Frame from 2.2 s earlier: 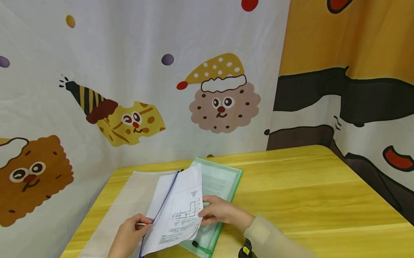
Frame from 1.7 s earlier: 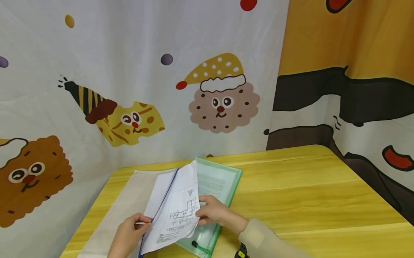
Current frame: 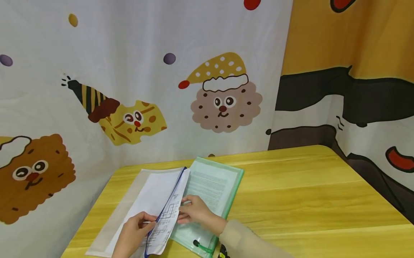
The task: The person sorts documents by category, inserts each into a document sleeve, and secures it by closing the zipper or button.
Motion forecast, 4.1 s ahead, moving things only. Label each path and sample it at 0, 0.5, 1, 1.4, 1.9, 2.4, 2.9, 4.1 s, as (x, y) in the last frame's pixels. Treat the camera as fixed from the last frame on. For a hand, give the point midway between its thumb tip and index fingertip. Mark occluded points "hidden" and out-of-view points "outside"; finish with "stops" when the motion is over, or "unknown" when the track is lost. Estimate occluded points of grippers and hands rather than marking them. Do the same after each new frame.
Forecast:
white paper with printed diagram: (151, 208) (146, 208) (143, 208) stops
right hand: (178, 208) (175, 207) (172, 212) (170, 212) (171, 210) (178, 204) (184, 196) (194, 170)

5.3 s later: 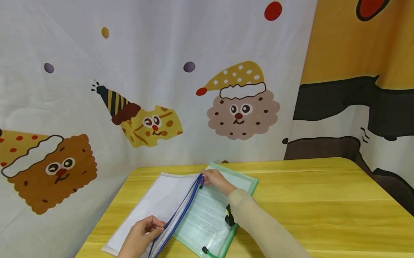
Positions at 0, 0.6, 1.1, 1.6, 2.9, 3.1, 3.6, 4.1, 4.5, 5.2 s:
left hand: (165, 229) (164, 235) (167, 237) (183, 215) (202, 195) (199, 194) (202, 192) (206, 196) (204, 201) (200, 198)

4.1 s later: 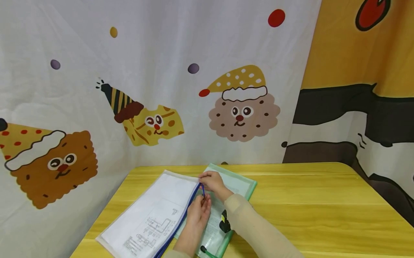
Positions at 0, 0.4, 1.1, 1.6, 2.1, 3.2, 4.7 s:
left hand: (206, 196) (204, 200) (200, 197) (197, 196) (193, 201) (189, 208) (181, 222)

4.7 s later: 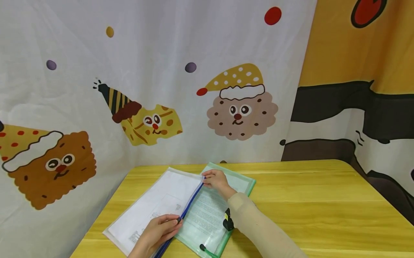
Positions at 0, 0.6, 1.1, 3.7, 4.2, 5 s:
left hand: (179, 221) (175, 227) (169, 232) unknown

